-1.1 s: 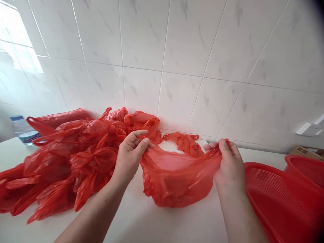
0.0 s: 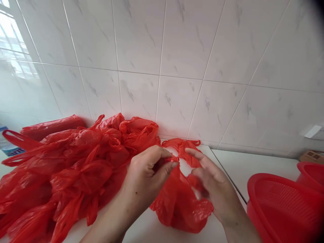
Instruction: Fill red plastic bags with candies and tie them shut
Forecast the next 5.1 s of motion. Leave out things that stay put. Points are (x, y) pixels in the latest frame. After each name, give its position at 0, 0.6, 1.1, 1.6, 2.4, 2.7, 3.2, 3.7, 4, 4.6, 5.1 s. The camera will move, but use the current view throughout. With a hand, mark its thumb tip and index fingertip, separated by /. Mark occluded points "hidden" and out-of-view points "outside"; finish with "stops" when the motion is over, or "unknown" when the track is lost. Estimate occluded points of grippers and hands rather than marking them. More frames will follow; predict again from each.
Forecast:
red plastic bag of candies: (179, 197) (190, 201) (187, 205) (188, 203) (172, 199) (166, 202) (169, 203) (173, 211) (174, 214) (176, 211) (181, 215)
left hand: (173, 162)/(173, 166) (178, 175)/(184, 180) (179, 177)/(179, 183) (179, 176)/(179, 185) (176, 209)/(174, 199) (166, 194)/(158, 200) (166, 194)/(167, 194) (168, 198)/(171, 189) (171, 216)/(166, 183) (161, 203)/(170, 204) (174, 229)/(176, 241)
right hand: (195, 164)/(187, 154) (200, 165)/(187, 168) (192, 178)/(184, 164) (196, 162)/(189, 160) (168, 209)/(163, 180) (167, 191)/(169, 196) (172, 192)/(173, 199) (188, 177)/(172, 181) (179, 185)/(178, 185) (183, 178)/(186, 185) (187, 175)/(194, 183)

